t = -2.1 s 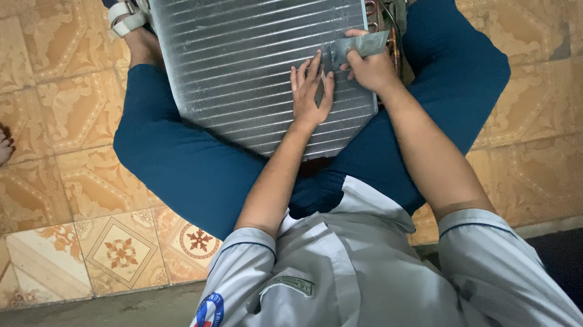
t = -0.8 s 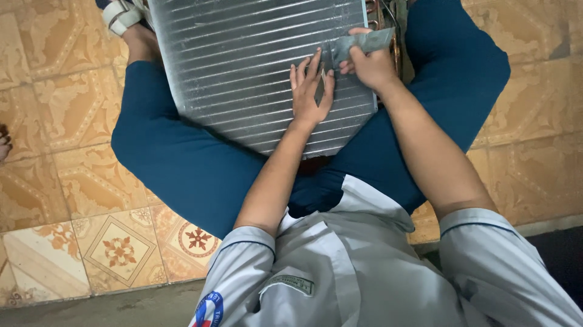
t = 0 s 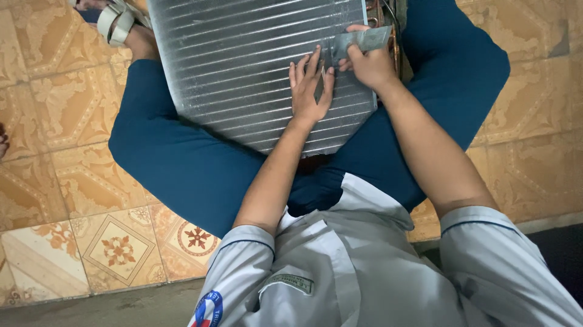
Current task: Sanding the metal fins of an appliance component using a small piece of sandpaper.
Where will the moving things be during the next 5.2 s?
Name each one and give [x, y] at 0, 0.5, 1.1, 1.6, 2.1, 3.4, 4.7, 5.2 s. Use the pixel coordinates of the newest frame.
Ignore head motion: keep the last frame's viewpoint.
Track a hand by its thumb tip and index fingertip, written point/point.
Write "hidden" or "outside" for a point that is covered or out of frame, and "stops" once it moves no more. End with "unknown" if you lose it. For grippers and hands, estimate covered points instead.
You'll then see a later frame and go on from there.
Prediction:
left hand: [330, 73]/[330, 66] [331, 74]/[330, 73] [330, 73]/[329, 67] [331, 75]/[330, 68] [332, 74]/[328, 62] [329, 72]/[326, 64] [328, 74]/[321, 51] [330, 75]/[325, 50]
right hand: [352, 49]/[348, 29] [352, 48]/[349, 29] [350, 51]/[347, 32] [349, 51]/[346, 31] [348, 48]/[344, 30] [352, 48]/[348, 23] [352, 40]/[352, 13] [354, 33]/[350, 14]

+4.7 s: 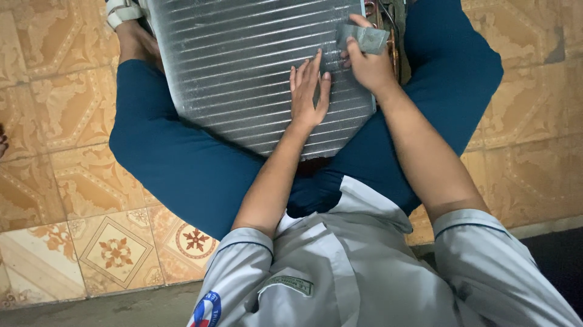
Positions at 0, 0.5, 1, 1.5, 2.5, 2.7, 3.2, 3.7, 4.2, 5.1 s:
flat gray metal strip: [363, 39] [364, 37] [374, 34] [371, 37] [367, 41] [372, 39] [359, 52] [361, 50] [360, 48] [366, 46]
gray metal strip with white band: [317, 89] [320, 91] [323, 90] [320, 91] [317, 79] [284, 62] [281, 80] [291, 73] stops
left hand: [327, 76]/[320, 54] [329, 77]/[324, 53] [330, 78]/[325, 52] [330, 79]/[325, 53] [327, 71]/[322, 59] [294, 61]/[299, 59] [292, 77]/[293, 59] [308, 76]/[299, 59] [309, 79]/[302, 61] [300, 76]/[298, 59]
right hand: [351, 43]/[351, 16] [353, 36]/[349, 17] [363, 27]/[358, 3] [358, 43]/[363, 17] [357, 45]/[359, 19] [361, 41]/[363, 13] [345, 61]/[336, 52] [344, 62]/[340, 43] [344, 60]/[338, 39] [345, 52]/[343, 32]

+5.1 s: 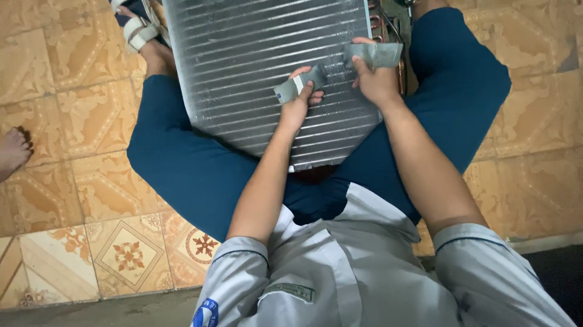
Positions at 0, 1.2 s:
flat gray metal strip: [375, 55] [361, 60]
left hand: [310, 84]/[308, 68] [320, 87]/[319, 73]
right hand: [355, 61]/[353, 42] [343, 71]/[342, 53]

